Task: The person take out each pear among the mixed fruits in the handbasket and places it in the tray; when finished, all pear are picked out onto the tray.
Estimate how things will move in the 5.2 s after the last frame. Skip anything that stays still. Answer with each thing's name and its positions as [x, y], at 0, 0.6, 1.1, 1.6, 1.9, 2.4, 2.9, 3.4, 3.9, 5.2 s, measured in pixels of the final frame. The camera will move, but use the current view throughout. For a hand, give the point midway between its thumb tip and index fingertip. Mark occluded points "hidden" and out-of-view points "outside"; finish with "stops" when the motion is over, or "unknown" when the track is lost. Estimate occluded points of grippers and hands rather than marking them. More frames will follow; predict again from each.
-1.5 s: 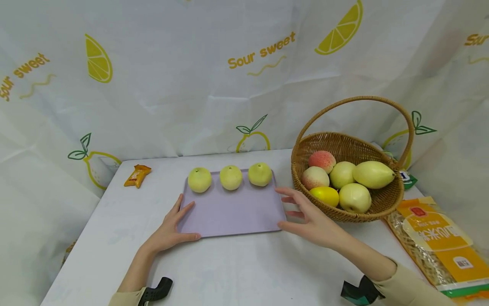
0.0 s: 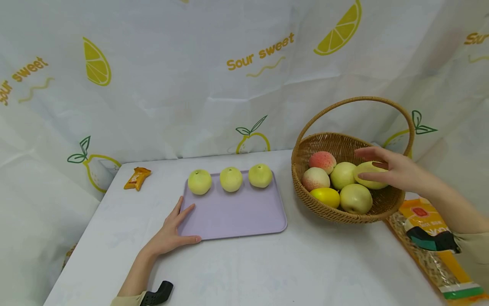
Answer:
pale yellow-green pear: [372, 175] [371, 175] [371, 175] [368, 173] [364, 173] [348, 177] [335, 176] [317, 177] [297, 185] [250, 209]
right hand: [364, 165] [370, 172] [374, 175] [370, 173] [364, 174] [352, 173] [340, 172] [317, 173] [299, 183] [251, 207]

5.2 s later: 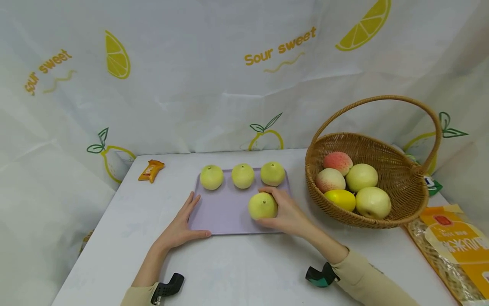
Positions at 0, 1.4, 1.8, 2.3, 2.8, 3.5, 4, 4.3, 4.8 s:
pale yellow-green pear: [263, 207] [222, 210] [210, 211] stops
right hand: [263, 206] [223, 210] [212, 210] [208, 210] [211, 209] [233, 212] [250, 215] [261, 216] [279, 215]

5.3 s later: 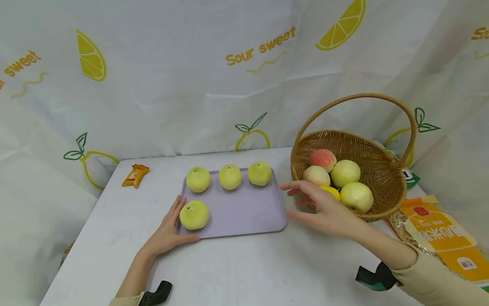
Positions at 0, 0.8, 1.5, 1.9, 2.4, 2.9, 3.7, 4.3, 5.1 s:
pale yellow-green pear: [357, 197] [357, 197] [355, 198] [354, 199] [355, 200] [355, 195] [340, 182] [311, 185] [266, 200]
right hand: [291, 202] [338, 186] [358, 199] [358, 202] [363, 203] [361, 196] [344, 179] [317, 183] [271, 196]

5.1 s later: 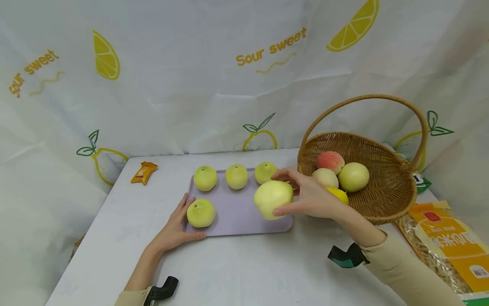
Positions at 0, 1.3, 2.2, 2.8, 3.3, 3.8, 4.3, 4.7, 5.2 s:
pale yellow-green pear: [274, 200] [242, 209] [236, 210] stops
right hand: [279, 196] [242, 211] [236, 210] [240, 209] [246, 206] [262, 205] [279, 203] [302, 190] [325, 179]

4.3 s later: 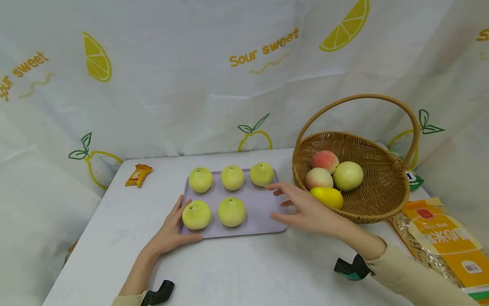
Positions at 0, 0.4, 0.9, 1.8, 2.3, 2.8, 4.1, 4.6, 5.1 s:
pale yellow-green pear: [348, 176] [348, 176] [348, 176] [348, 176] [349, 179] [349, 185] [358, 185] [349, 182] [337, 179]
right hand: [274, 203] [297, 190] [319, 178] [350, 168] [351, 176] [351, 184] [360, 186] [351, 181] [342, 177]

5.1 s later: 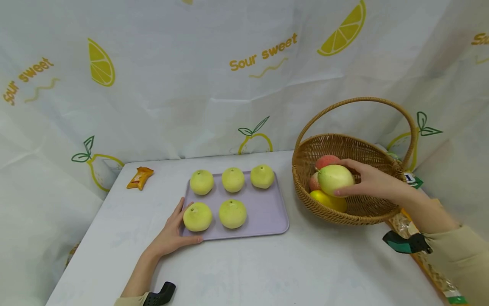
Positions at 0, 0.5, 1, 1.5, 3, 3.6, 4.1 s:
pale yellow-green pear: [336, 180] [326, 178] [314, 177] [297, 185] [268, 212] [267, 210] hidden
right hand: [341, 178] [333, 174] [321, 172] [302, 181] [272, 209] [272, 209] unknown

